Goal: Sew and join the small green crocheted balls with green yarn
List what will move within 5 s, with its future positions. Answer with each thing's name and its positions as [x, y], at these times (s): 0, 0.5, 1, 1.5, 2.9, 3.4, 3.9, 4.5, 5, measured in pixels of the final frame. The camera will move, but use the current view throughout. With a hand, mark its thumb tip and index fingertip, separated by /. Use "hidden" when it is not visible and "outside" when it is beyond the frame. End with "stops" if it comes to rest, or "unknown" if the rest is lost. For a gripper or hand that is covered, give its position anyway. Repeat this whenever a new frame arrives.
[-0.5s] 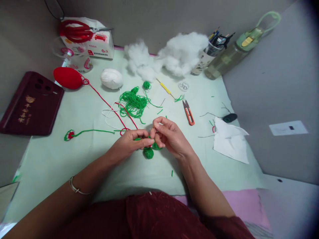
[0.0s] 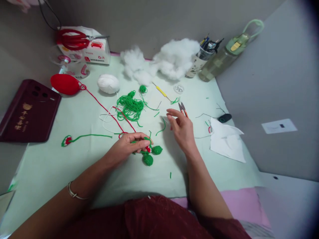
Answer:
green crocheted balls cluster with red trim: [149, 151] [149, 151] [145, 148] [144, 145] stops
orange thread snips: [184, 112] [184, 112] [184, 111] [156, 128] [177, 114] [174, 114] [172, 113] [169, 112] [172, 114]
left hand: [151, 142]/[150, 147] [152, 143]/[149, 148] [145, 133]/[143, 133] [143, 130]/[140, 129] [143, 131]/[144, 127] [140, 128]/[139, 125] [128, 120]/[128, 111] [131, 130]/[133, 131] [99, 134]/[98, 137]
right hand: [167, 115]/[166, 113] [152, 130]/[154, 136] [188, 114]/[184, 113] [155, 129]/[151, 134] [175, 112]/[183, 100] [178, 114]/[174, 122] [166, 118]/[165, 118] [163, 118]/[162, 118] [173, 113]/[172, 114]

